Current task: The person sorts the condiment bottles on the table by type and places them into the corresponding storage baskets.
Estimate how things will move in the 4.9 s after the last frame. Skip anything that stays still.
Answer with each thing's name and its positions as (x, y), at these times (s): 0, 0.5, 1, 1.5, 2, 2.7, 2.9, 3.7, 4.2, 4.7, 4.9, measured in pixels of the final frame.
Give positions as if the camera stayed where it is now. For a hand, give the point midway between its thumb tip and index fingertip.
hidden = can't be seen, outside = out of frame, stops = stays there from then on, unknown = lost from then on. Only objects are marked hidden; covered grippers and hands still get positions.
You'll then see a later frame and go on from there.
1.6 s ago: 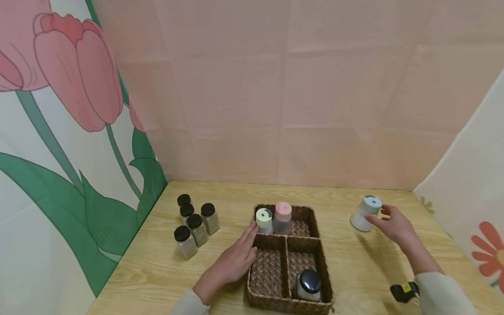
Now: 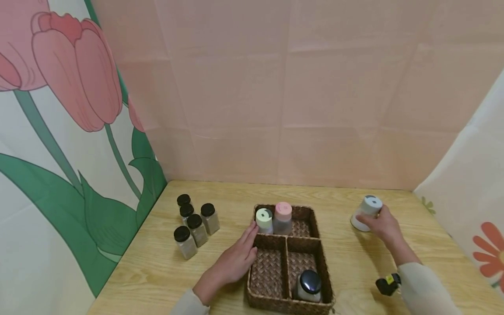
clear shaker with light blue lid: (367, 212) (368, 212) (372, 209) (368, 205) (361, 203) (342, 203) (333, 204) (315, 207) (310, 212) (307, 216) (305, 218)
right hand: (381, 210) (381, 210) (384, 207) (379, 204) (371, 200) (352, 200) (343, 200) (326, 204) (321, 209) (317, 215) (316, 217)

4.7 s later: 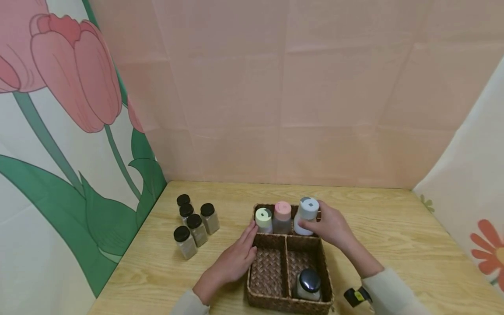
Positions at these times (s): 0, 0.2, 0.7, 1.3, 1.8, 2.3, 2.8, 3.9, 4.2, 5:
right hand: (316, 214) (316, 216) (314, 222) (313, 221) (312, 223) (312, 225) (314, 220) (325, 244) stops

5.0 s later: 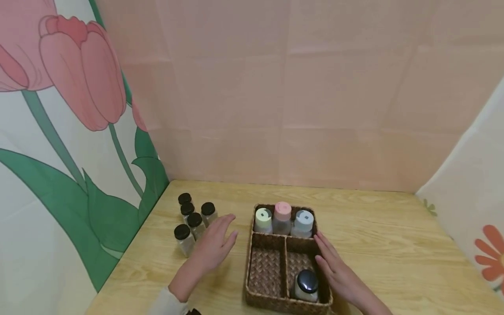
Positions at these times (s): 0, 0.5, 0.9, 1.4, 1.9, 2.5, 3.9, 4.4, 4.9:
glass spice jar with black lid: (185, 240) (185, 240) (185, 240) (185, 240) (187, 240) (186, 239) (189, 236) (195, 234) (206, 232)
left hand: (249, 223) (224, 223) (211, 222) (201, 224) (198, 228) (198, 234) (203, 234) (208, 232) (222, 230)

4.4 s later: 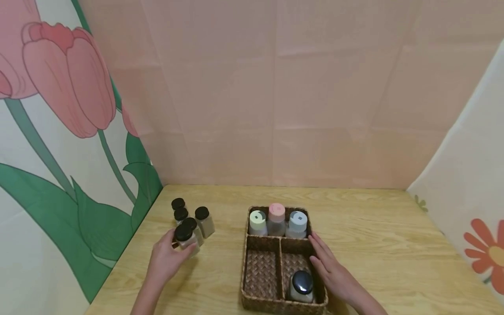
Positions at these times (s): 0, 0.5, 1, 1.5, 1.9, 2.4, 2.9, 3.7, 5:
glass spice jar with black lid: (187, 239) (198, 236) (213, 234) (229, 231) (241, 231) (258, 236) (277, 240) (294, 242) (296, 255)
left hand: (203, 236) (216, 234) (231, 230) (248, 227) (260, 228) (278, 232) (298, 235) (313, 240) (319, 255)

